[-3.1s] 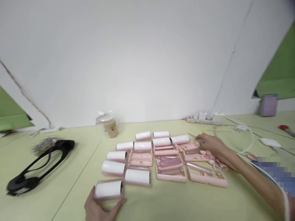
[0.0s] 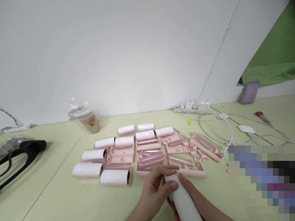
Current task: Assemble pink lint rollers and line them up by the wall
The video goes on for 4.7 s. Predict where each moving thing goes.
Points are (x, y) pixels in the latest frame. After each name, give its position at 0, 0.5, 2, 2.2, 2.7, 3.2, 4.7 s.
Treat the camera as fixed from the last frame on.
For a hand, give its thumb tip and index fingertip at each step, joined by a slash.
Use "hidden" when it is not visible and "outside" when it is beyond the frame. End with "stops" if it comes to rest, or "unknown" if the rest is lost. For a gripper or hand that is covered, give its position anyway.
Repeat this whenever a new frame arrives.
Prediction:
white lint roll: (183, 198) (160, 172) hidden (140, 171) (133, 171) (131, 170) (154, 166)
pink roller frame: hidden hidden hidden hidden (204, 148) (205, 147) (172, 170)
round pink end cap: hidden (172, 172) hidden (141, 189) (133, 192) (133, 190) (161, 184)
left hand: (173, 181)/(173, 172) (146, 155)/(149, 155) unknown

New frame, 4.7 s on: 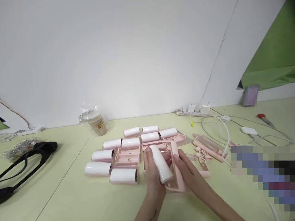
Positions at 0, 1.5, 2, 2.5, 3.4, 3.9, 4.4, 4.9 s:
white lint roll: (161, 163) outside outside (185, 204) (169, 210) (172, 212) (169, 209) (175, 211)
translucent roller cover: (176, 186) (176, 186) (176, 186) (173, 195) (169, 216) (172, 218) (169, 212) (176, 214)
pink roller frame: (177, 166) outside outside (192, 194) (170, 198) (173, 200) (170, 198) (176, 200)
right hand: (174, 154)/(168, 157) outside outside (197, 201)/(190, 186) (180, 207)/(165, 192) (183, 208)/(168, 193) (179, 208)/(166, 193) (163, 162)/(156, 157)

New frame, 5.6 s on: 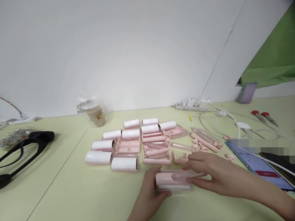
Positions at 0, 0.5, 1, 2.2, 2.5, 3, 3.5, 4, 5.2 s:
white lint roll: (174, 187) (175, 189) (176, 188) (172, 194) (173, 192) (175, 189) (177, 185) (180, 188) (183, 195)
translucent roller cover: (175, 190) (176, 191) (177, 190) (174, 200) (181, 211) (180, 200) (178, 188) (181, 190) (184, 197)
pink roller frame: (172, 179) (171, 180) (172, 179) (179, 192) (182, 201) (181, 178) (181, 178) (184, 182) (187, 189)
translucent pink handle tube: (187, 176) (177, 173) (176, 175) (182, 181) (184, 182) (176, 172) (177, 163) (177, 171) (182, 182)
pink heart-shaped handle cap: hidden hidden hidden hidden hidden hidden (199, 144) (181, 160) (184, 169)
left hand: (166, 193)/(161, 168) (167, 193)/(155, 164) (169, 193)/(158, 168) unknown
right hand: (191, 178)/(184, 176) (180, 170)/(184, 179) (182, 175)/(182, 177) (175, 174)/(177, 174) (188, 168)/(187, 163) (197, 147)/(196, 149) (190, 146)/(183, 140) (177, 166)/(173, 158) (175, 175)/(169, 163)

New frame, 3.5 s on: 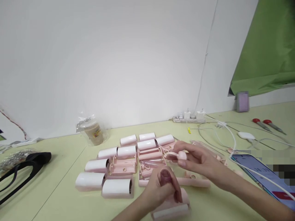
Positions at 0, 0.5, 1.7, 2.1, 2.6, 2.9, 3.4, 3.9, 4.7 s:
white lint roll: (171, 212) (178, 216) outside (162, 188) (159, 129) stops
translucent roller cover: (171, 215) (179, 219) outside (162, 194) (158, 130) stops
pink roller frame: (173, 201) (180, 206) (180, 212) (161, 178) (158, 124) stops
translucent pink handle tube: (166, 181) (169, 192) (172, 202) (165, 164) (158, 118) stops
pink heart-shaped handle cap: (177, 157) (167, 176) (170, 185) (172, 145) (158, 113) (157, 109) stops
white lint roll: (117, 187) (117, 187) (117, 187) (117, 187) (122, 188) (124, 192) (128, 200) (180, 194) (186, 172)
translucent roller cover: hidden hidden hidden hidden hidden hidden (131, 210) (172, 191) (162, 197)
left hand: (181, 183)/(178, 191) (178, 198)/(178, 196) (162, 191)/(177, 196) (121, 178)/(139, 154) (118, 205)/(119, 182) unknown
right hand: (178, 161)/(173, 154) (169, 186)/(164, 177) (167, 198)/(160, 182) (166, 154)/(164, 152) (155, 112)/(155, 109) (158, 115)/(159, 112) (164, 179)/(155, 176) (173, 167)/(159, 182) (181, 154)/(173, 156)

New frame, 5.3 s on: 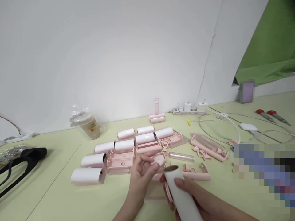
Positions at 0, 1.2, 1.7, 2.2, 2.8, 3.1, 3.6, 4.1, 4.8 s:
white lint roll: (182, 194) (162, 171) (165, 177) (144, 173) (131, 171) (132, 171) (138, 178) (150, 184) (156, 194)
pink roller frame: (196, 176) (196, 176) (196, 176) (196, 176) (185, 175) (186, 158) (158, 184) (166, 187) (172, 196)
round pink end cap: (168, 193) (184, 176) (175, 190) (153, 189) (132, 188) (132, 187) (145, 200) (156, 213) hidden
left hand: (156, 163)/(152, 163) (148, 157)/(150, 155) (150, 160)/(155, 163) (138, 152)/(154, 161) (131, 152)/(134, 154) (132, 153)/(135, 154) (134, 156)/(141, 159) (149, 164)/(145, 154) (177, 209)/(164, 167)
right hand: (172, 174)/(163, 181) (188, 186)/(186, 184) (182, 203)/(172, 205) (153, 216)/(141, 218) (186, 179)/(182, 175) (187, 159)/(184, 156) (154, 164)/(146, 166) (161, 165)/(154, 162) (165, 176)/(165, 170)

